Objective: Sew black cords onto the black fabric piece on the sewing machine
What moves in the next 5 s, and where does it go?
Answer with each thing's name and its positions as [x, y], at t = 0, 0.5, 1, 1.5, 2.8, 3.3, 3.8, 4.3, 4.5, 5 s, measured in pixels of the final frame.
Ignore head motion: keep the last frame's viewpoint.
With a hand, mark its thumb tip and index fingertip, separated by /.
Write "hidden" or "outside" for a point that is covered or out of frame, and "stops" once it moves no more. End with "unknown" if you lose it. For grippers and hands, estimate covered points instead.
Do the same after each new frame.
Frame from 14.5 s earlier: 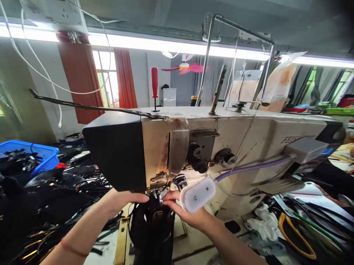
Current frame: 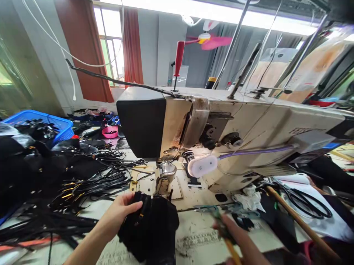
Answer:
black fabric piece: [150, 228] [152, 233] [155, 233] [158, 233] [144, 243] [139, 243] [144, 254] [145, 259] [147, 259] [147, 262]
scissors with yellow and green handles: hidden [174, 209] [180, 217] [187, 218] [190, 209] [178, 212] [186, 211] [187, 206] [188, 206] [186, 211]
left hand: [146, 204]/[145, 203] [149, 201]/[149, 209] [157, 208]/[153, 213] [161, 212]/[157, 209] [142, 238]/[142, 233] [141, 204]/[142, 196] [147, 233]/[146, 223] [148, 239]/[149, 225] [150, 239]/[150, 227] [152, 242]/[154, 227]

